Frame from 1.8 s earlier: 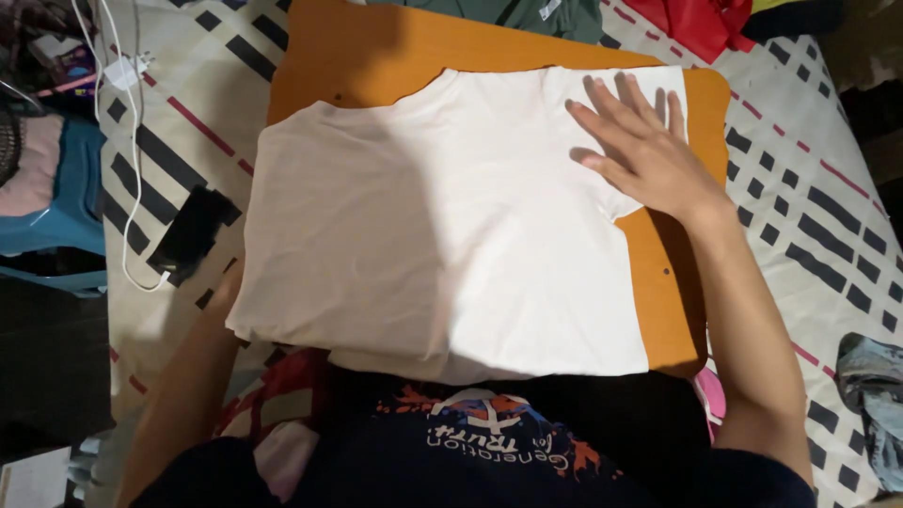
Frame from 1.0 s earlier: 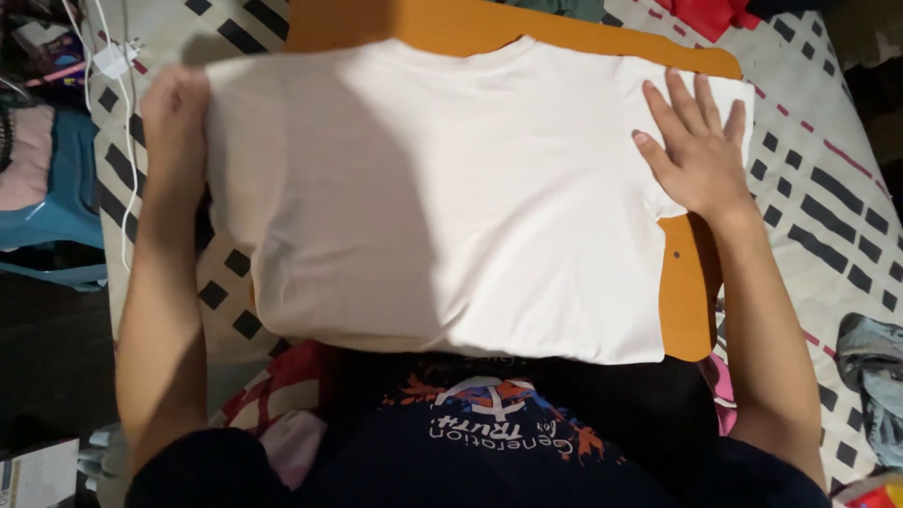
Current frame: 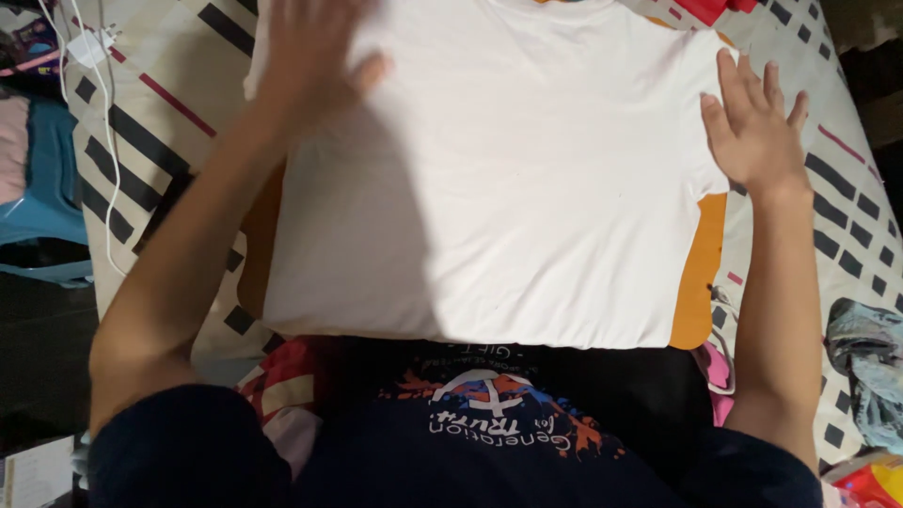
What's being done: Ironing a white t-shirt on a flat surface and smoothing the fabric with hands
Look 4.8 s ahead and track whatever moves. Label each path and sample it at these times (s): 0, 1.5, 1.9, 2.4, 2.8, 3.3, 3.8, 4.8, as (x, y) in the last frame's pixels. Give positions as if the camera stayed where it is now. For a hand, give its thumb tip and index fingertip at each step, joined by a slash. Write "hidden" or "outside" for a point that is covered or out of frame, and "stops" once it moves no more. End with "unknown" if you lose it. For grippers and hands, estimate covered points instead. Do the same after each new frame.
right hand: (710, 95)/(724, 52) (570, 302)/(568, 285) (533, 389)/(536, 345) (561, 410)/(526, 363) (594, 399)/(552, 373) (646, 117)/(655, 68) (632, 97)/(654, 57) (577, 49)/outside

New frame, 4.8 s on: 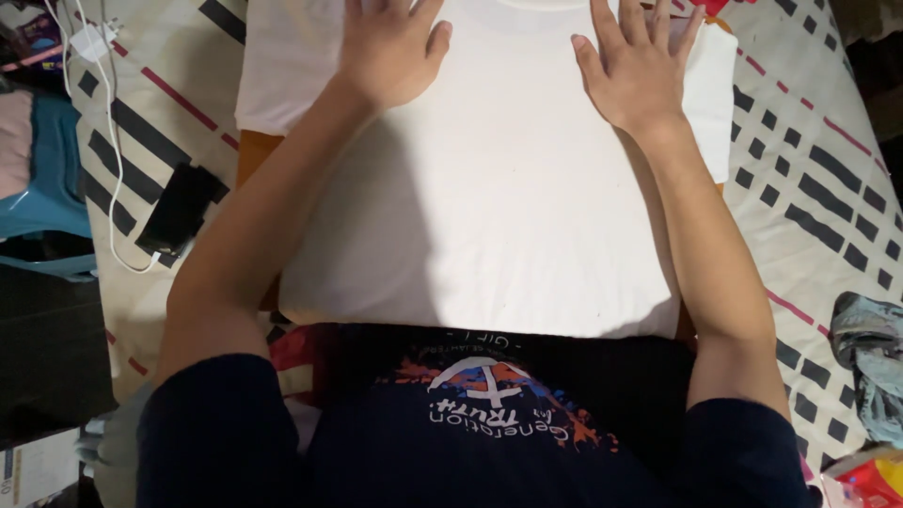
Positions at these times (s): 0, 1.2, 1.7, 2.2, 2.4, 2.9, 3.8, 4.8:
right hand: (578, 40)/outside (546, 63)/(538, 20) (630, 43)/outside (569, 74)/(576, 23) (511, 132)/(506, 75) (590, 119)/(605, 59) (573, 209)/(581, 131) (534, 292)/(546, 204)

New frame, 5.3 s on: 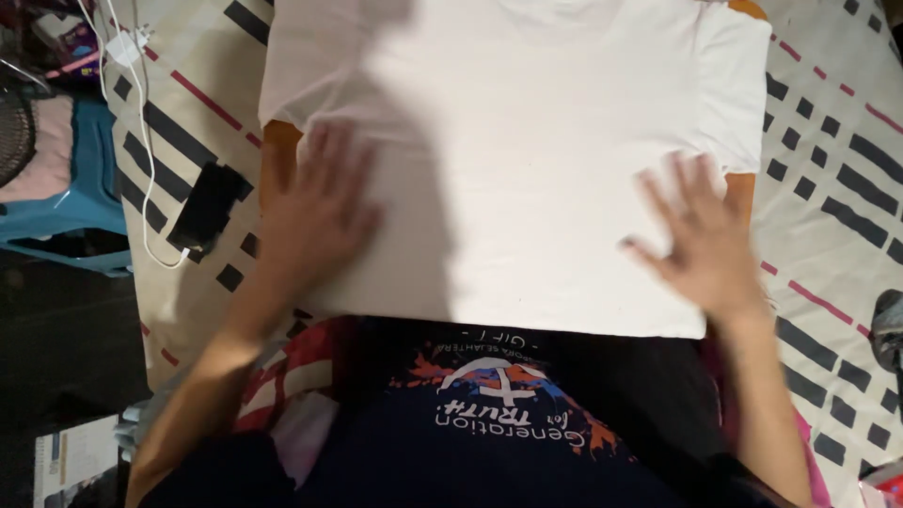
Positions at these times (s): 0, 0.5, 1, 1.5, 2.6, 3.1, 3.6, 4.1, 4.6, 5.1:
white and purple iron: hidden hidden hidden (872, 179) hidden (870, 26) (616, 134) (607, 127) (644, 91) (646, 71)
left hand: (386, 212)/(378, 145) (366, 197)/(348, 129) (372, 194)/(349, 126) (734, 246)/(773, 203) unknown
right hand: (625, 247)/(641, 172) (720, 274)/(717, 273) (739, 256)/(735, 252) outside/(886, 211) (727, 284)/(768, 249) unknown

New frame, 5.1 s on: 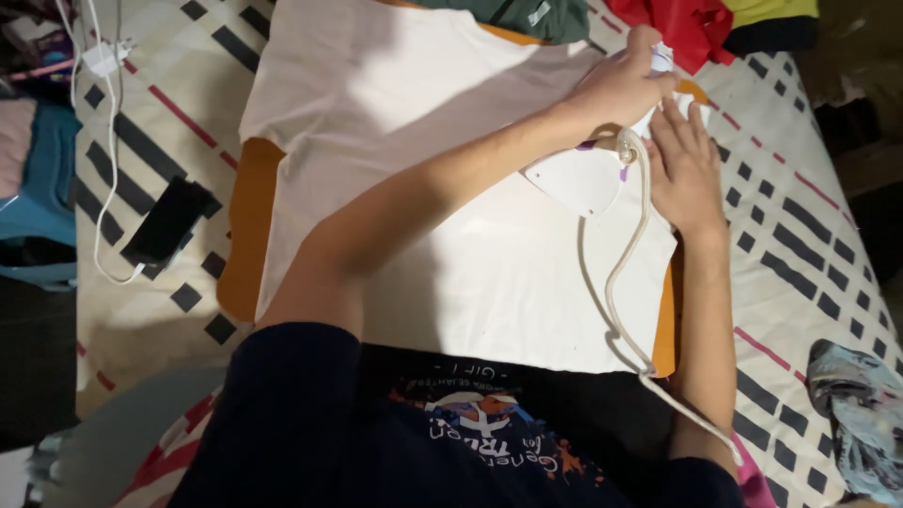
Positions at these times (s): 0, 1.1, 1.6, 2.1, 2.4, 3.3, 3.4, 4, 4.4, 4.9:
white and purple iron: (610, 127) (596, 128) (589, 147) (582, 158) (573, 167) (568, 181) (565, 185) (559, 192) (560, 188) (550, 206)
left hand: (675, 77)/(658, 38) (671, 84)/(661, 51) (671, 97)/(663, 74) (662, 111)/(658, 87) (653, 128)/(651, 98) (643, 149)/(645, 124) (638, 157)/(643, 130) (633, 169)/(640, 140) (635, 159)/(637, 134) (629, 186)/(636, 159)
right hand: (646, 143)/(651, 104) (647, 142)/(659, 100) (659, 140)/(660, 102) (656, 141)/(657, 105) (656, 138)/(660, 102) (668, 139)/(661, 103) stops

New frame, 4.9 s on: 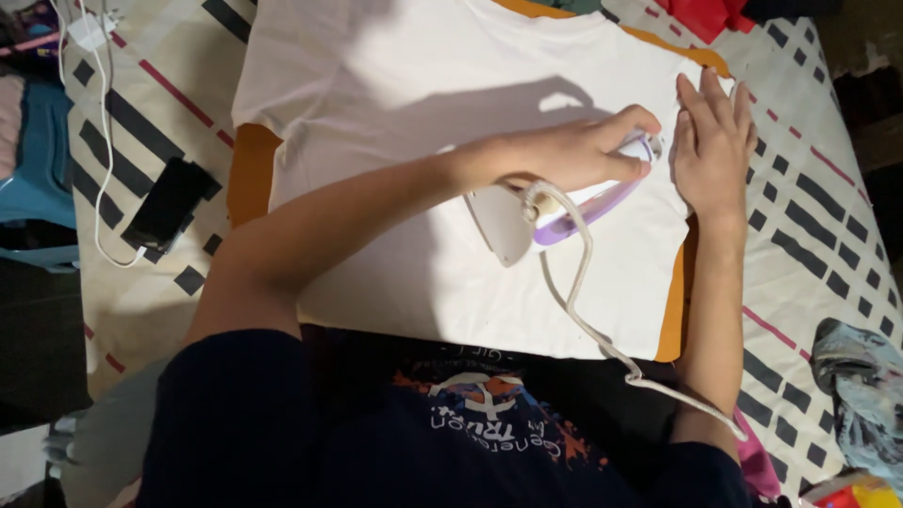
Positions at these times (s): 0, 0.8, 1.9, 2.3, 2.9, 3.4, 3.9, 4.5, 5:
white and purple iron: (562, 190) (561, 212) (567, 211) (562, 249) (566, 271) (593, 276) (587, 288) (585, 313) (586, 305)
left hand: (647, 169)/(654, 139) (643, 190)/(650, 159) (649, 188)/(653, 157) (644, 250)/(657, 223) (648, 267)/(661, 232) (677, 277)/(686, 234) (676, 288)/(680, 249) (656, 328)/(683, 269) (656, 319)/(681, 286)
right hand: (684, 119)/(678, 83) (680, 131)/(662, 91) (680, 133)/(662, 92) (680, 129)/(662, 91) (684, 128)/(664, 92) (679, 126)/(667, 93) (697, 134)/(686, 108) (682, 158)/(676, 124) (680, 160)/(673, 126)

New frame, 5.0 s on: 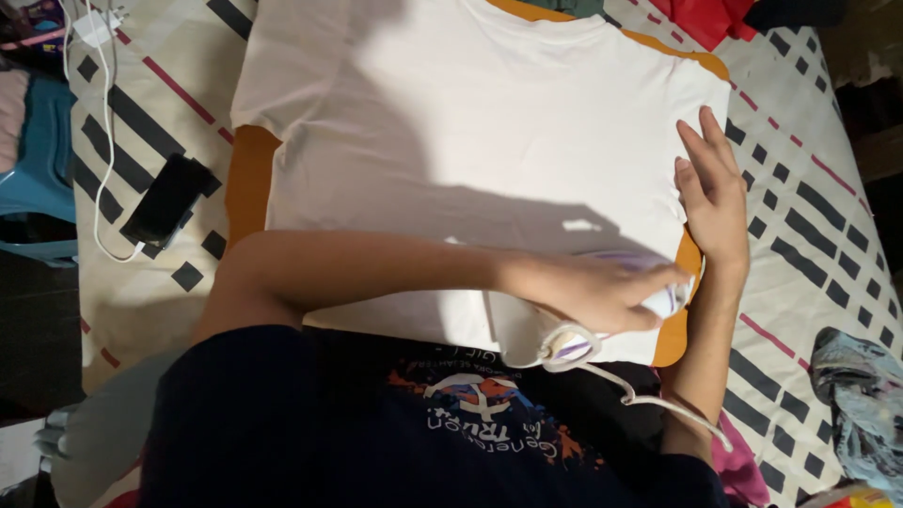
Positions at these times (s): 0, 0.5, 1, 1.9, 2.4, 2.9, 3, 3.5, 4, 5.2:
white and purple iron: (586, 306) (581, 311) (574, 336) (576, 345) (549, 339) (581, 337) (578, 336) (568, 341) (594, 316) (599, 310)
left hand: (656, 322)/(682, 289) (651, 330)/(684, 291) (643, 371)/(678, 332) (643, 378)/(663, 359) (612, 376)/(653, 353) (652, 360)/(682, 315) (648, 362)/(680, 325) (637, 355)/(665, 306) (670, 323)/(697, 291) (654, 324)/(680, 270)

